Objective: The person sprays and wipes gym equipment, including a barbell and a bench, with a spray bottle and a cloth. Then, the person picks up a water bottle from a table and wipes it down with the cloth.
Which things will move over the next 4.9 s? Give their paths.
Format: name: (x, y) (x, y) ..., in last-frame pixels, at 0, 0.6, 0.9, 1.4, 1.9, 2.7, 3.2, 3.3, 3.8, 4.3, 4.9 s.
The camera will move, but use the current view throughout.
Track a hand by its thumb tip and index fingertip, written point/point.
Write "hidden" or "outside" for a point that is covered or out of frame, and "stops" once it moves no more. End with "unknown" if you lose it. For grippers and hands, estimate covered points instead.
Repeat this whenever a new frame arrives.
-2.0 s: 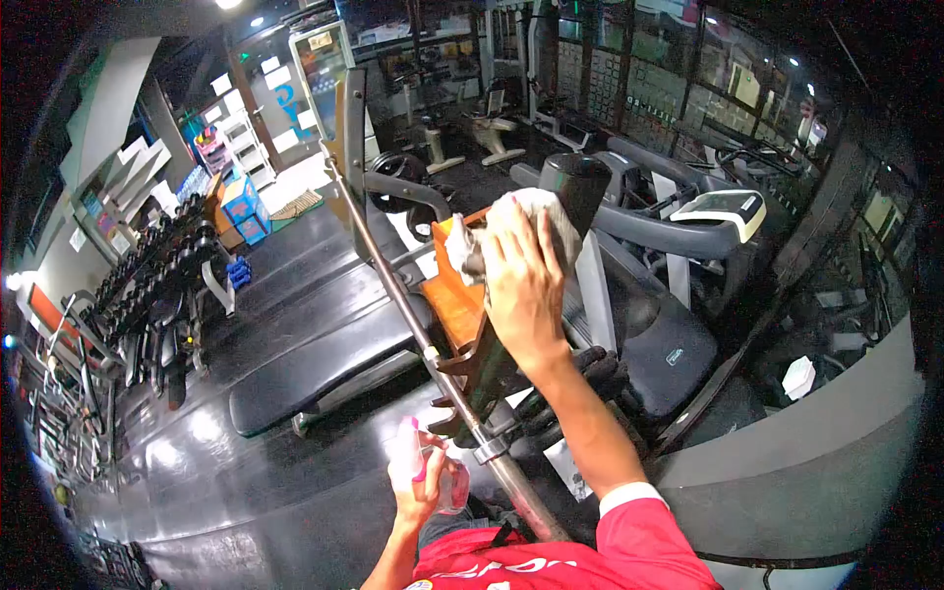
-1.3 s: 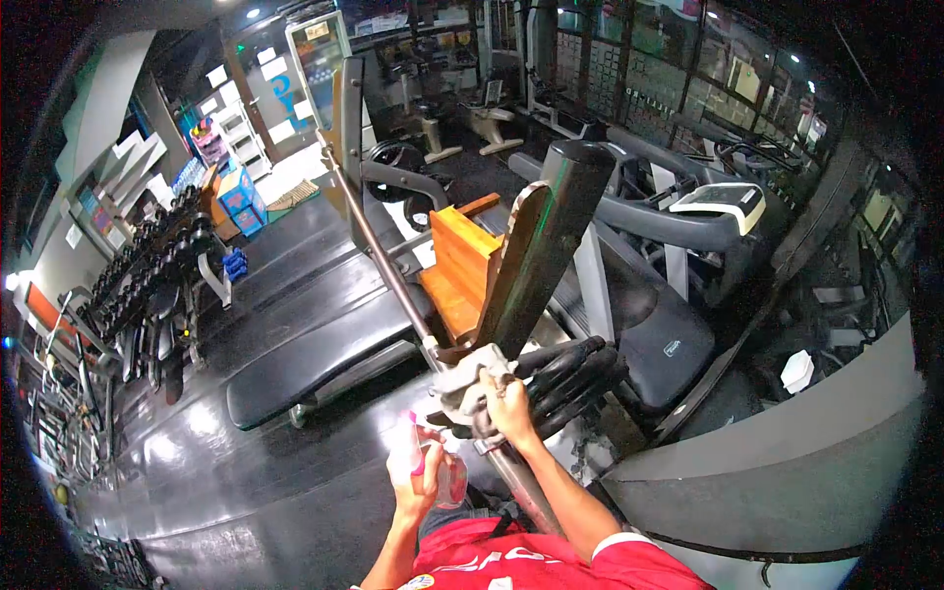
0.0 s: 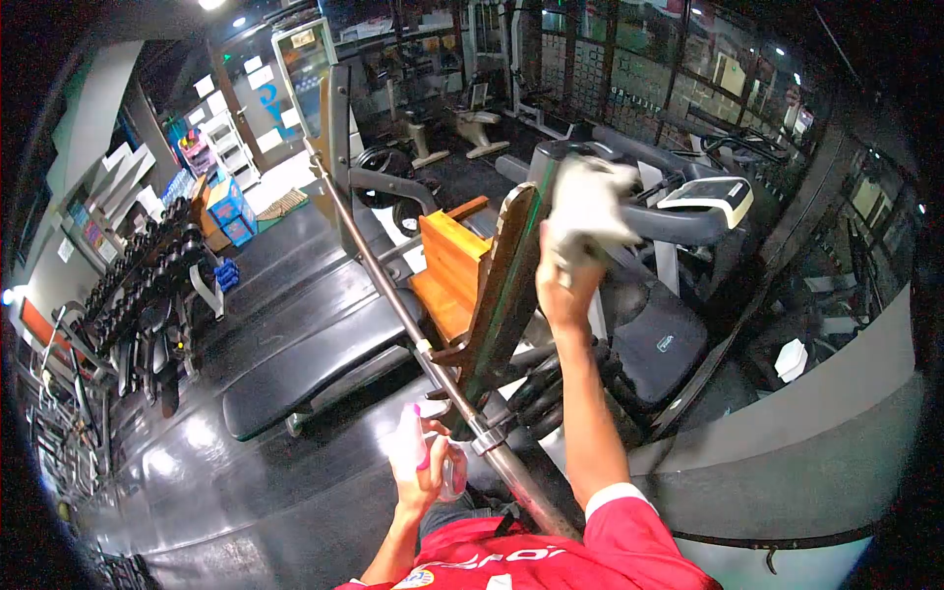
off-white cleaning cloth: (590, 206) (566, 264) (539, 299) (610, 202) (523, 364) (499, 305) (532, 292) (494, 320) (487, 291) (512, 325) (475, 365)
left hand: (439, 442)/(421, 404) (430, 442)/(408, 406) (427, 437)/(408, 402) (431, 436)/(414, 401) (430, 434)/(409, 398) (427, 440)/(404, 402) (429, 446)/(411, 410) (431, 447)/(412, 412) (441, 450)/(423, 416) (446, 451)/(430, 418) (453, 456)/(441, 425)
right hand: (543, 235)/(546, 220) (542, 278)/(545, 273) (527, 303)/(539, 292) (599, 214)/(576, 202) (524, 345)/(513, 346) (480, 332)/(492, 307) (506, 304)/(524, 282) (476, 344)/(490, 317) (463, 313)/(492, 272) (503, 345)/(510, 336) (470, 384)/(474, 378)

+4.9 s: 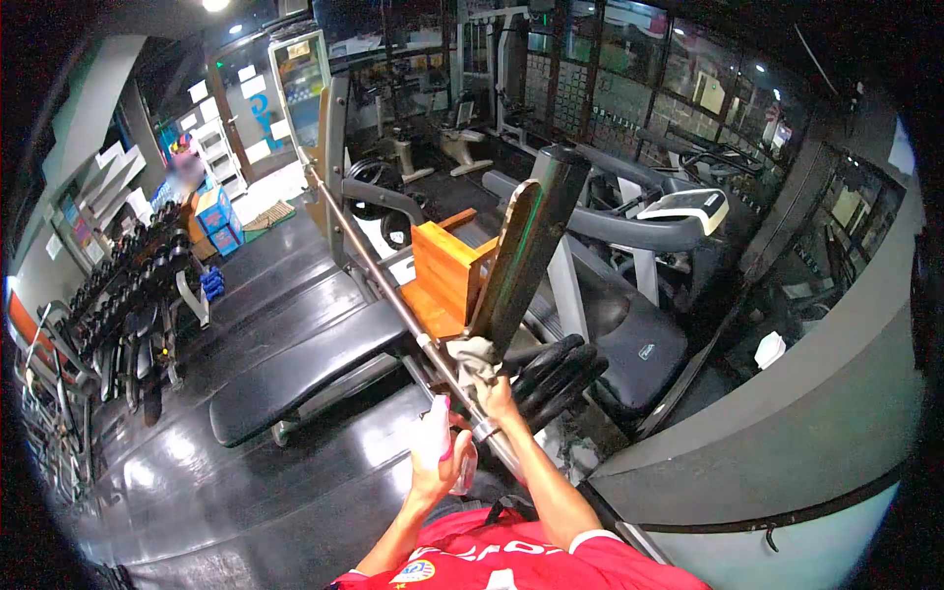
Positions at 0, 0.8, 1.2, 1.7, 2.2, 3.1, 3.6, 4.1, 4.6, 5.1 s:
clear spray bottle with pink nozzle: (448, 445) (451, 450) (452, 452) (450, 450) (447, 449) (448, 449) (453, 440) (468, 434) (462, 435) (430, 444)
off-white cleaning cloth: (474, 358) (511, 346) (513, 262) (485, 368) (509, 350) (546, 307) (590, 141) (572, 153) (490, 357) (502, 322)
left hand: (465, 433)/(453, 402) (465, 437)/(452, 411) (464, 438)/(454, 420) (463, 437)/(449, 413) (460, 436)/(440, 403) (460, 436)/(444, 399) (462, 428)/(449, 395) (480, 421)/(462, 388) (475, 421)/(466, 401) (439, 428)/(421, 400)
right hand: (470, 376)/(473, 371) (490, 351)/(498, 343) (495, 278)/(522, 248) (486, 364)/(481, 374) (498, 345)/(493, 351) (525, 306)/(532, 304) (590, 141)/(581, 137) (566, 168)/(573, 155) (467, 372)/(475, 377) (476, 344)/(482, 346)

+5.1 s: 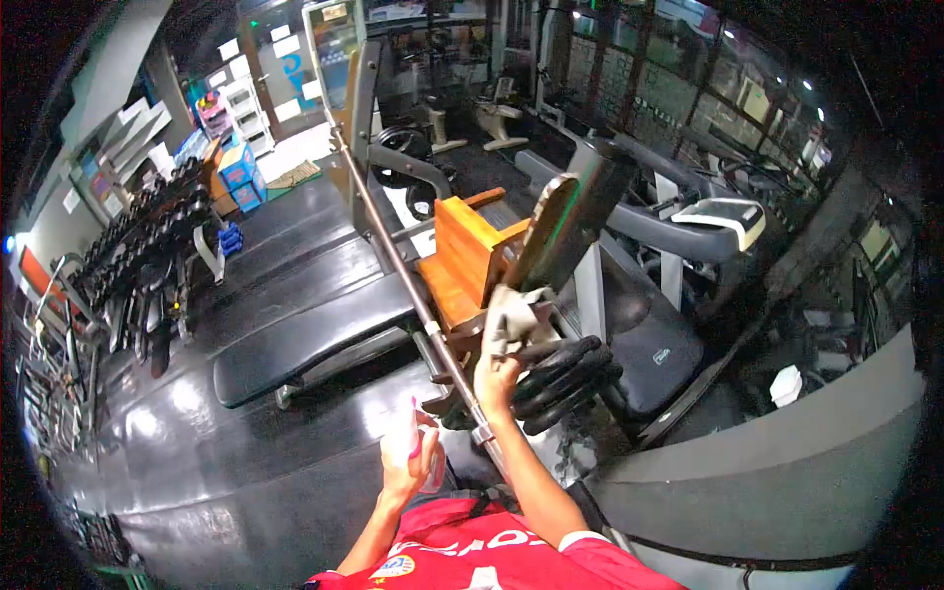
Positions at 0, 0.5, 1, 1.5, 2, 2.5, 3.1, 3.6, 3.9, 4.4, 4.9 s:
clear spray bottle with pink nozzle: (420, 447) (396, 402) (427, 414) (447, 454) (472, 508) (435, 448) (437, 419) (439, 410) (433, 402) (434, 412) (433, 411)
off-white cleaning cloth: (516, 320) (472, 399) (584, 436) (577, 556) outside (540, 517) (577, 560) (591, 559) (503, 436) (607, 546) (602, 556)
left hand: (433, 432)/(416, 400) (412, 399)/(407, 365) (438, 430)/(442, 417) (448, 471)/(450, 459) (472, 526)/(477, 515) (450, 468)/(473, 454) (453, 433)/(481, 413) (455, 424)/(473, 406) (450, 410)/(468, 382) (448, 416)/(471, 394) (444, 424)/(468, 398)
right hand: (485, 342)/(492, 343) (474, 411)/(481, 394) (593, 447)/(606, 443) (575, 572)/(588, 564) outside (507, 507)/(526, 501) (547, 554)/(576, 547) (583, 561)/(588, 556) (496, 457)/(510, 441) (601, 555)/(619, 556) (587, 569)/(609, 574)

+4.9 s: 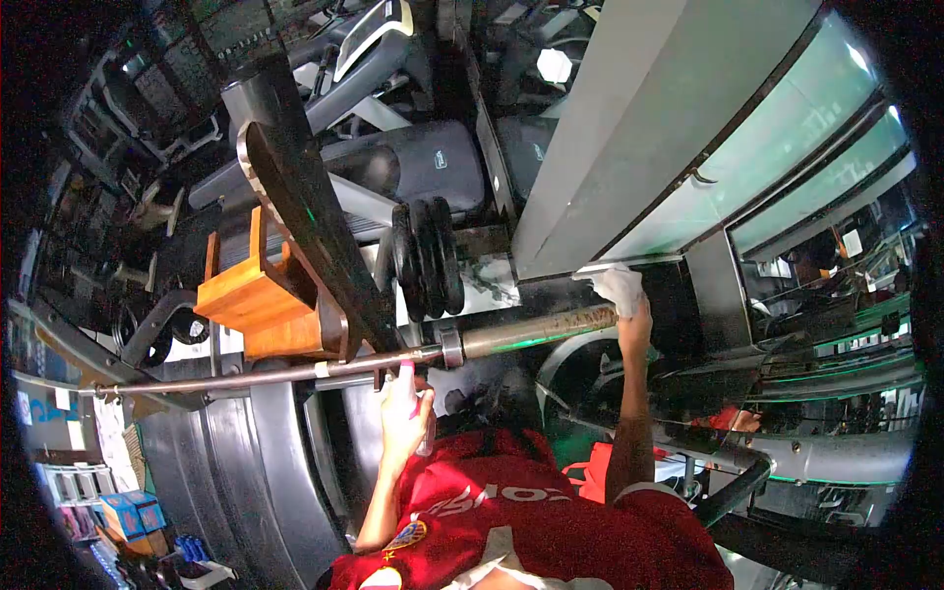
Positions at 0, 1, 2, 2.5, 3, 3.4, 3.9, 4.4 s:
clear spray bottle with pink nozzle: (411, 403) (436, 374) (449, 349) (461, 379) (439, 391) (426, 389) (413, 397) (406, 402)
off-white cleaning cloth: (615, 288) (617, 304) (618, 304) (594, 309) (594, 309) (489, 334) (622, 287) (631, 304)
left hand: (428, 394)/(409, 361) (460, 369)/(442, 334) (462, 354)/(455, 322) (460, 382)/(466, 345) (455, 400)/(452, 369) (445, 388)/(433, 355) (432, 396)/(420, 363) (427, 401)/(414, 370)
right hand: (623, 305)/(636, 288) (623, 321)/(636, 303) (623, 318)/(637, 305) (583, 331)/(594, 304) (600, 323)/(602, 304) (501, 350)/(486, 326) (625, 294)/(629, 286) (627, 311)/(645, 296)

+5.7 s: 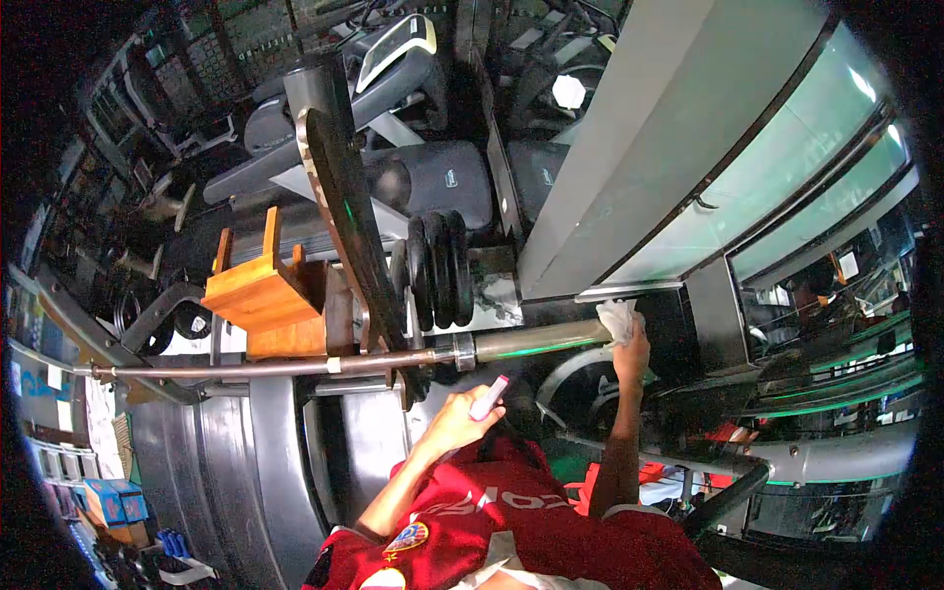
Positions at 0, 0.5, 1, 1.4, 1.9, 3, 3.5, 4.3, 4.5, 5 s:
clear spray bottle with pink nozzle: (484, 403) (473, 406) (444, 411) (453, 407) (446, 414) (445, 406) (443, 406) (431, 399) (419, 410) (371, 482)
off-white cleaning cloth: (617, 320) (545, 321) (613, 323) (497, 335) (626, 308) (610, 317) (485, 343) (469, 359) (472, 343) (412, 410)
left hand: (500, 411)/(495, 401) (493, 414)/(492, 398) (466, 409)/(463, 395) (474, 406)/(471, 391) (468, 412)/(463, 397) (470, 403)/(464, 383) (466, 404)/(460, 386) (453, 400)/(426, 363) (445, 409)/(415, 378) (377, 473)/(355, 462)
right hand: (622, 337)/(633, 313) (552, 345)/(559, 310) (603, 342)/(611, 314) (523, 352)/(512, 332) (625, 308)/(627, 299) (609, 335)/(611, 314) (492, 361)/(483, 335) (485, 378)/(471, 356) (480, 349)/(473, 338) (423, 407)/(409, 401)

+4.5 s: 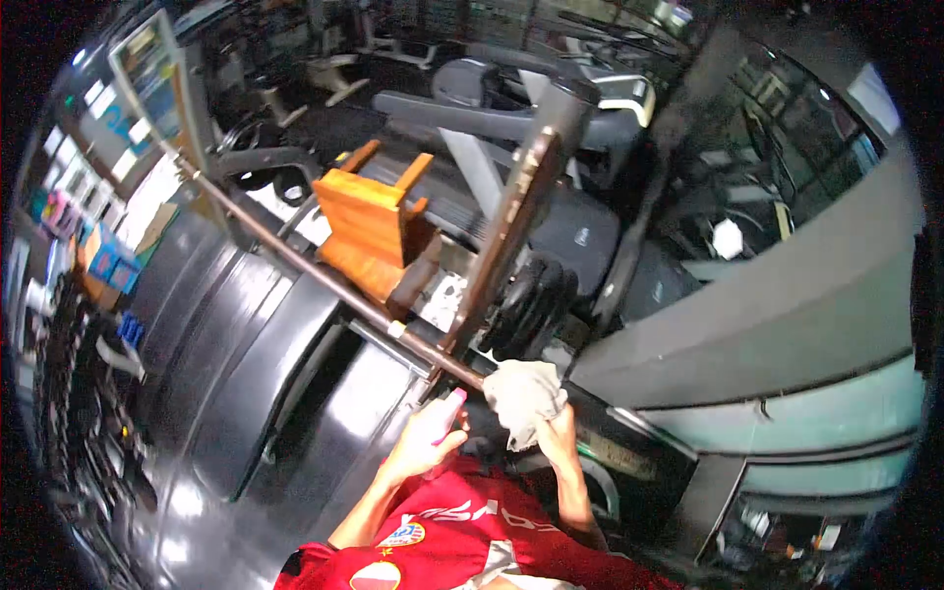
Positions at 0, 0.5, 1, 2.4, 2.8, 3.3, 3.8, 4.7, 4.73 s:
clear spray bottle with pink nozzle: (445, 422) (357, 443) (268, 462) (256, 366) (275, 339) (271, 354) (265, 379) (226, 478) (225, 482)
off-white cleaning cloth: (524, 400) (435, 414) (363, 391) (342, 332) (336, 357) (335, 365) (336, 367) (277, 424) (273, 424)
left hand: (466, 436)/(463, 396) (369, 440)/(358, 419) (279, 453)/(252, 432) (262, 355)/(262, 357) (282, 330)/(281, 333) (278, 344)/(276, 346) (271, 369)/(271, 371) (225, 467)/(227, 472) (224, 470)/(226, 476)
right hand: (526, 409)/(527, 396) (447, 418)/(438, 405) (366, 391)/(367, 381) (339, 329)/(352, 328) (336, 352)/(345, 350) (335, 358)/(346, 356) (334, 362)/(346, 358) (272, 420)/(284, 410) (268, 421)/(279, 411)

